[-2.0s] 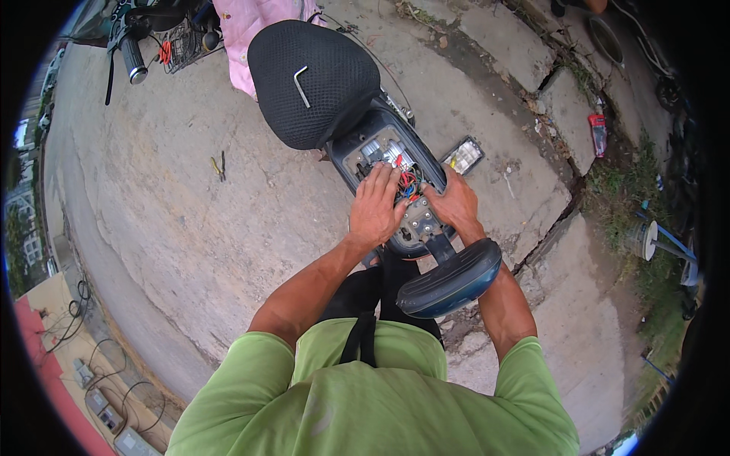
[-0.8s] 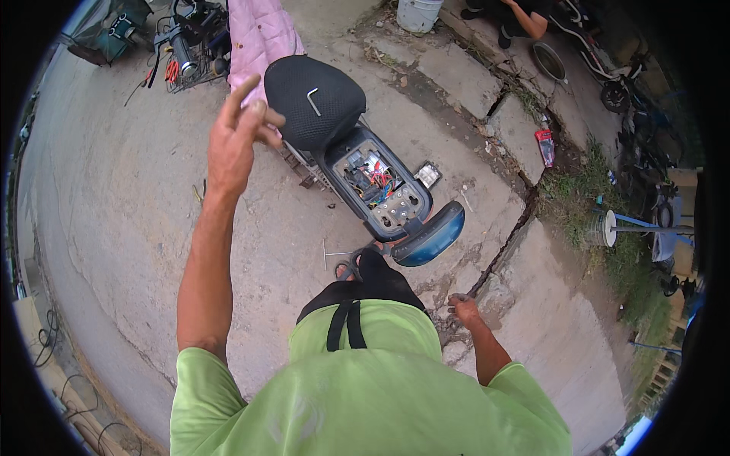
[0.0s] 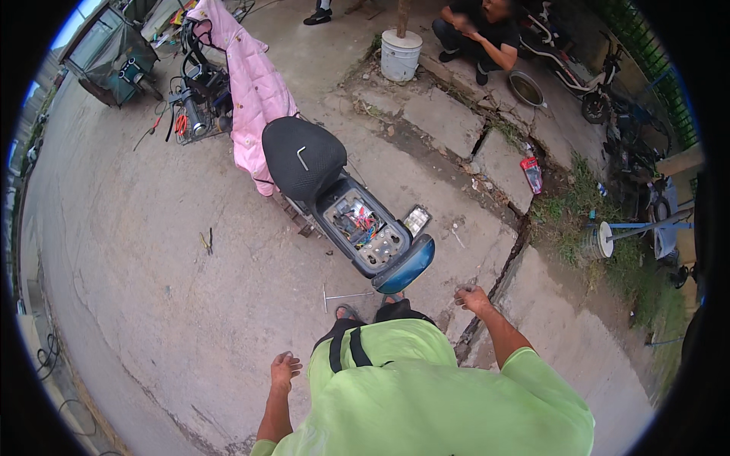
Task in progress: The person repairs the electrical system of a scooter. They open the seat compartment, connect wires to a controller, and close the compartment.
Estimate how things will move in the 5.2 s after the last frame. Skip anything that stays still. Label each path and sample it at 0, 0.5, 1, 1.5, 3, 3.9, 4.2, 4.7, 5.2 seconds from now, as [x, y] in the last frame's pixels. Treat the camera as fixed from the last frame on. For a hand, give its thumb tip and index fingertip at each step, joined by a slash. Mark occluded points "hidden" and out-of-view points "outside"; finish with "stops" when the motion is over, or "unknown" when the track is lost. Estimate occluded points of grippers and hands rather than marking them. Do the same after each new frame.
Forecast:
black rectangular seat cover: [416, 220] [416, 220] [416, 220] [416, 220] [419, 221] [449, 225] [473, 237] [512, 212] [502, 190]
yellow-handled screwdriver: hidden [409, 231] [409, 231] [409, 231] [408, 227] [444, 243] [469, 239] [506, 240] [507, 249]
left hand: [289, 356]/[290, 354] [310, 363]/[311, 363] [306, 337]/[306, 336] [322, 344]/[322, 344] [410, 249]/[405, 238] [440, 254]/[438, 253] [469, 269]/[465, 265] [498, 264]/[493, 256] [493, 283]/[492, 274]
right hand: [457, 295]/[456, 297] [477, 328]/[477, 330] [472, 351]/[470, 352] [494, 316]/[492, 317] [476, 303]/[473, 298] [470, 302]/[468, 298] [477, 274]/[467, 281] [510, 236]/[495, 234] [513, 197]/[500, 198]

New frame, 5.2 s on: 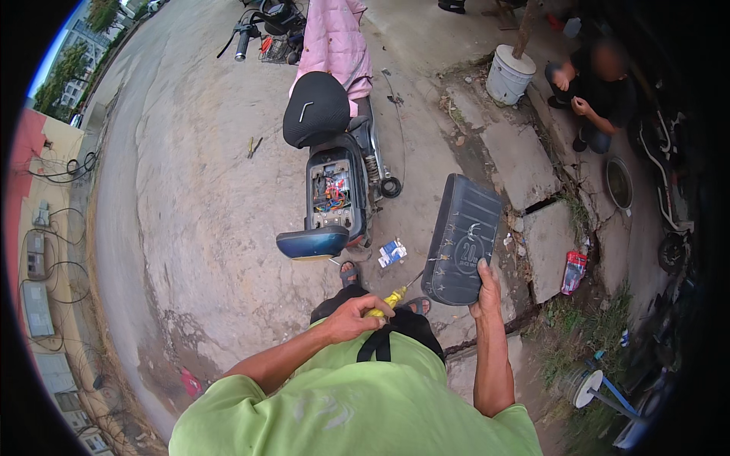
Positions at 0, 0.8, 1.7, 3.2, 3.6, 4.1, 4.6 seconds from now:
black rectangular seat cover: [462, 241] [361, 201] [337, 211] [331, 199] [330, 198] [329, 190] [328, 185]
yellow-handled screwdriver: [395, 298] [254, 224] [311, 208] [310, 197] [311, 197] [306, 197] [296, 205]
left hand: [382, 324]/[391, 315] [251, 239]/[257, 228] [316, 214]/[314, 207] [315, 203]/[311, 195] [315, 201]/[310, 192] [313, 201]/[307, 195] [301, 213]/[301, 206]
right hand: [481, 260]/[473, 253] [357, 193]/[370, 200] [345, 214]/[367, 216] [334, 220]/[349, 195] [330, 222]/[336, 199] stops

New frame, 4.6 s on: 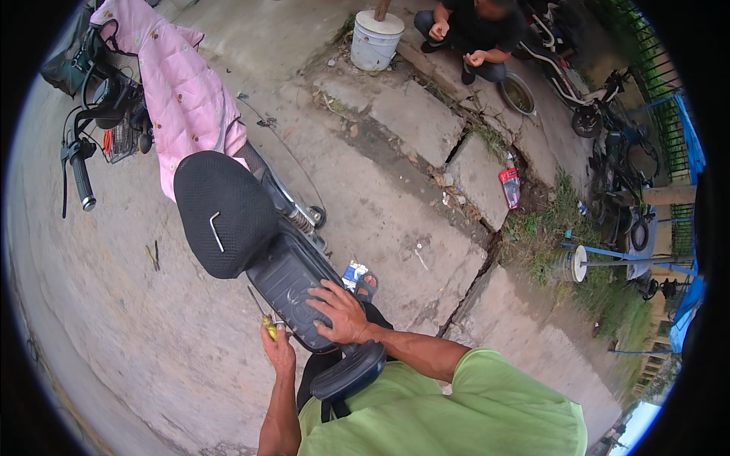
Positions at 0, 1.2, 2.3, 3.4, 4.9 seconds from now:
black rectangular seat cover: [294, 291] hidden [301, 290] [301, 298] [308, 297]
yellow-handled screwdriver: [268, 324] [247, 354] hidden hidden hidden
left hand: [278, 326]/[269, 317] [254, 360]/[246, 357] [281, 275]/[263, 261] stops

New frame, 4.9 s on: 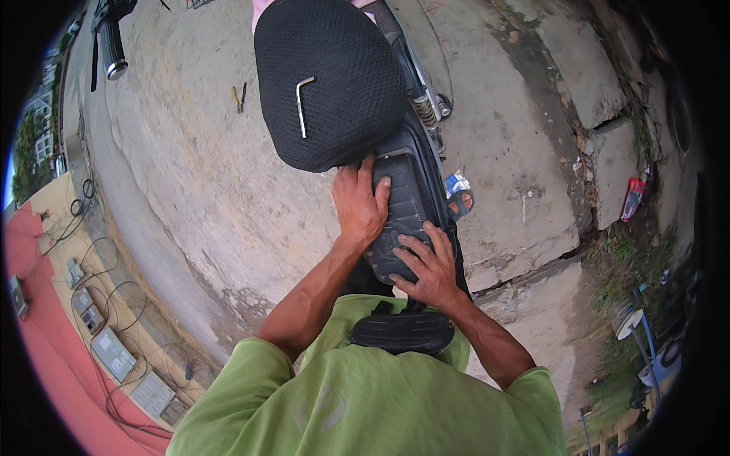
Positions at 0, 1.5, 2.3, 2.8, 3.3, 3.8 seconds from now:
left hand: [383, 182]/[371, 157] [389, 193]/[365, 165] [390, 180]/[369, 157] [359, 203]/[341, 182] [316, 286]/[316, 286] [319, 301]/[320, 297]
right hand: [398, 276]/[399, 252] [399, 277]/[403, 252] [400, 261]/[404, 238] [407, 258]/[406, 235] [477, 237]/[479, 223] [510, 276]/[508, 265]

